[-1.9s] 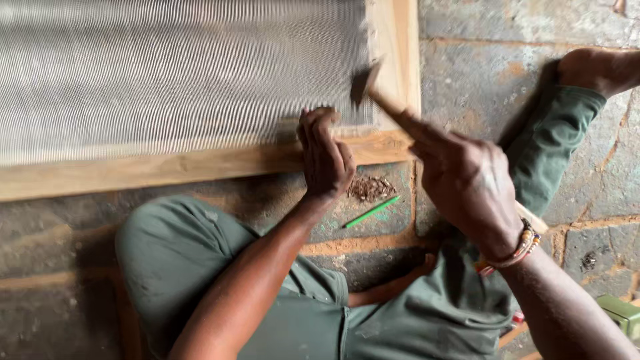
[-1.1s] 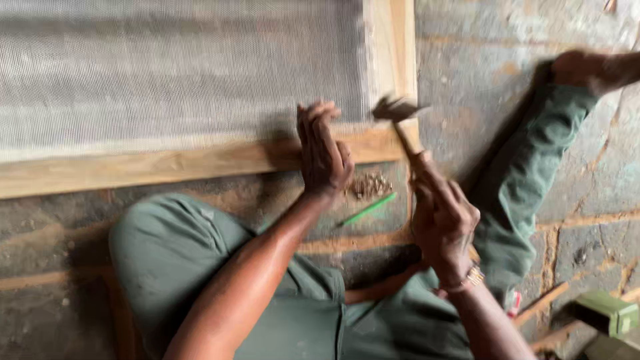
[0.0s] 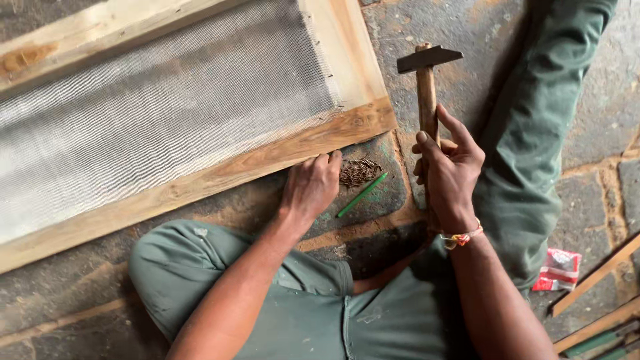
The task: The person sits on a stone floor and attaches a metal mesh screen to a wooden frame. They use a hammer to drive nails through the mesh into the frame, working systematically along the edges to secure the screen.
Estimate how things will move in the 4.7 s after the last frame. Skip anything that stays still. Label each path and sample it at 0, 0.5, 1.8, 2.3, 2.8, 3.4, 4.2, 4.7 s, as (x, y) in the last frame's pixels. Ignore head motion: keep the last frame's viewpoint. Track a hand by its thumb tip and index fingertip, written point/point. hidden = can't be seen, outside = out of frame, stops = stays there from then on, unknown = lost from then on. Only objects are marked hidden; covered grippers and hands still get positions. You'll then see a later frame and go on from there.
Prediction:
hammer with wooden handle: (428, 110) (422, 113) (419, 125) (405, 131) (399, 134) (353, 197) hidden hidden
left hand: (327, 164)/(335, 151) (319, 165)/(322, 163) (334, 185)/(331, 187) (301, 198)/(304, 201) (280, 172)/(284, 159) (283, 129)/(284, 123) (286, 128)/(278, 137) (288, 133)/(289, 127)
right hand: (421, 137)/(440, 106) (413, 134)/(429, 106) (414, 147)/(427, 120) (401, 153)/(413, 123) (396, 160)/(405, 128) (367, 227)/(363, 194) (313, 156)/(301, 146) (297, 147)/(298, 140)

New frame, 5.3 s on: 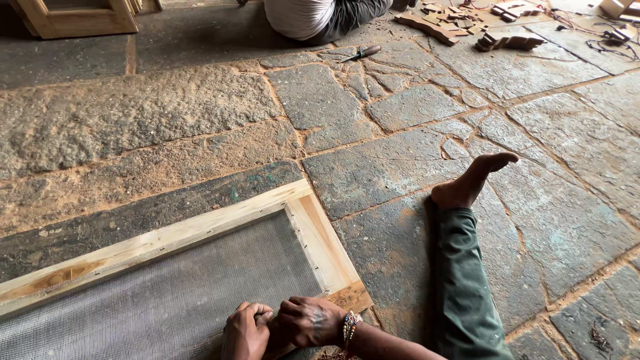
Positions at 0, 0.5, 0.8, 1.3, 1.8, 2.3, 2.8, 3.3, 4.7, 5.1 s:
hammer with wooden handle: hidden hidden hidden hidden hidden hidden (334, 351) (317, 326) (311, 334) (316, 322)
left hand: (269, 313)/(268, 313) (267, 312)/(265, 309) (265, 312)/(262, 312) (254, 305)/(251, 302) (255, 303)/(253, 302) (259, 303)/(258, 301) (274, 310)/(274, 309) (280, 316)/(278, 314) (252, 311)/(244, 299) (256, 311)/(247, 299)
right hand: (282, 326)/(280, 322) (281, 331)/(287, 328) (283, 342)/(278, 324) (261, 326)/(254, 316) (258, 319)/(255, 312) (307, 354)/(305, 343) outside (342, 355)/(332, 321) (342, 353)/(331, 321) (349, 341)/(340, 314)

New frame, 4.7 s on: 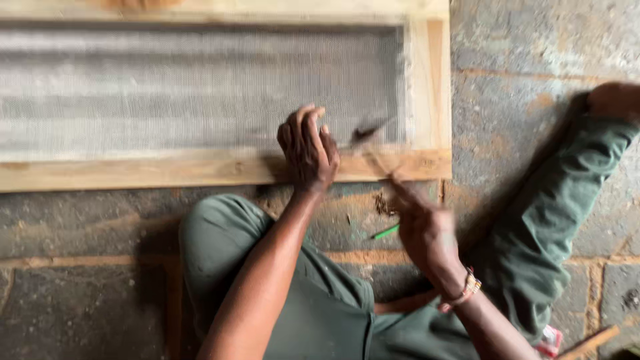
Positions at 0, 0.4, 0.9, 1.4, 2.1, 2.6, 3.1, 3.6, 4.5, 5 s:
hammer with wooden handle: (385, 172) (391, 164) (390, 157) (375, 173) (406, 211) (416, 256) (382, 258) stops
left hand: (324, 127)/(319, 111) (326, 128)/(322, 113) (325, 130)/(323, 114) (325, 130)/(324, 112) (327, 123)/(326, 108) (333, 216)/(335, 205) (335, 174)/(329, 175) (315, 153)/(308, 139) (311, 152)/(302, 142) (290, 126)/(289, 121)
right hand: (400, 200)/(403, 169) (410, 194)/(412, 168) (427, 174)/(414, 150) (412, 203)/(401, 171) (405, 236)/(417, 204) (390, 288)/(395, 265) (402, 220)/(405, 212) (561, 95)/(608, 67) (605, 96)/outside (411, 163)/(426, 144)

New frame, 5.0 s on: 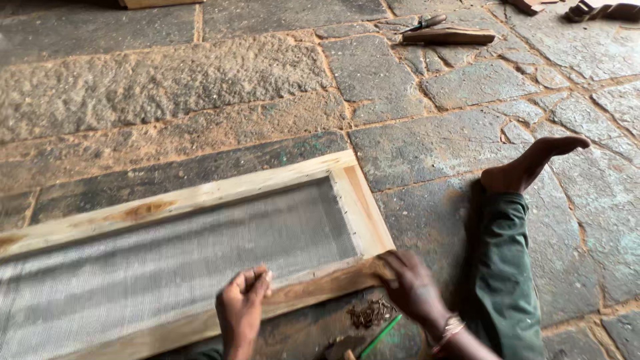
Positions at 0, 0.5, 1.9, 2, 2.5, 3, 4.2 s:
left hand: (266, 276)/(265, 272) (271, 272)/(268, 269) (290, 276)/(291, 273) (291, 276)/(291, 274) (284, 277)/(285, 273) (281, 279)/(283, 274) (281, 280)/(281, 278)
right hand: (376, 279)/(381, 258) (317, 295)/(320, 276) (323, 286)/(316, 280) (324, 289)/(316, 285) (319, 292)/(307, 283) (304, 286)/(295, 281) (300, 291)/(298, 289)

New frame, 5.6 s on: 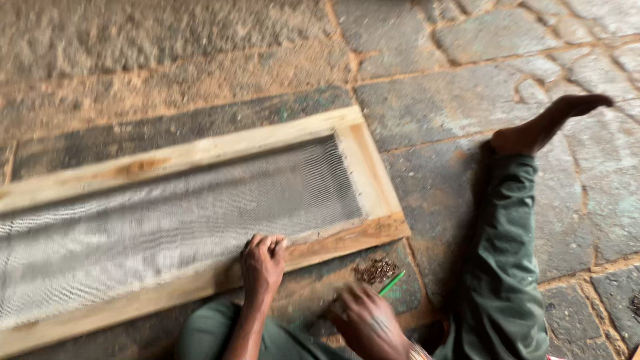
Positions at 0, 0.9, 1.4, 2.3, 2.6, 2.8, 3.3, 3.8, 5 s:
hammer with wooden handle: hidden (300, 250) (304, 251) (322, 283) (333, 274) (321, 258) (321, 257) (314, 258) (321, 260)
left hand: (282, 241)/(279, 241) (281, 246)/(282, 241) (278, 245)/(280, 241) (173, 243)/(140, 232) (182, 246)/(144, 235) (185, 245)/(149, 234) stops
right hand: (336, 321)/(331, 313) (322, 275)/(313, 244) (325, 275)/(317, 243) (339, 323)/(338, 291) (350, 319)/(352, 284) (340, 304)/(342, 267) (336, 293)/(338, 257) (337, 286)/(334, 256) (340, 301)/(332, 269)

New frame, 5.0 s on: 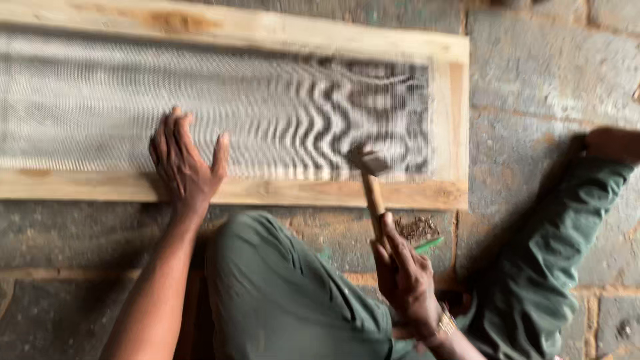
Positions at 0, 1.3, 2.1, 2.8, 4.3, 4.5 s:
hammer with wooden handle: (376, 205) (346, 256) stops
wooden frame with metal mesh: (215, 108) (215, 108) (230, 95) (234, 120) (255, 123) (259, 109)
left hand: (225, 138)/(189, 115) (207, 131)/(172, 113) (153, 120)/(117, 109) (125, 119)/(86, 105) (71, 173)/(15, 150) (86, 166)/(15, 145)
right hand: (375, 248)/(381, 217) (414, 228)/(430, 203) (432, 197)/(457, 175) (443, 196)/(469, 181) (493, 192)/(512, 190) (434, 217)/(434, 211)

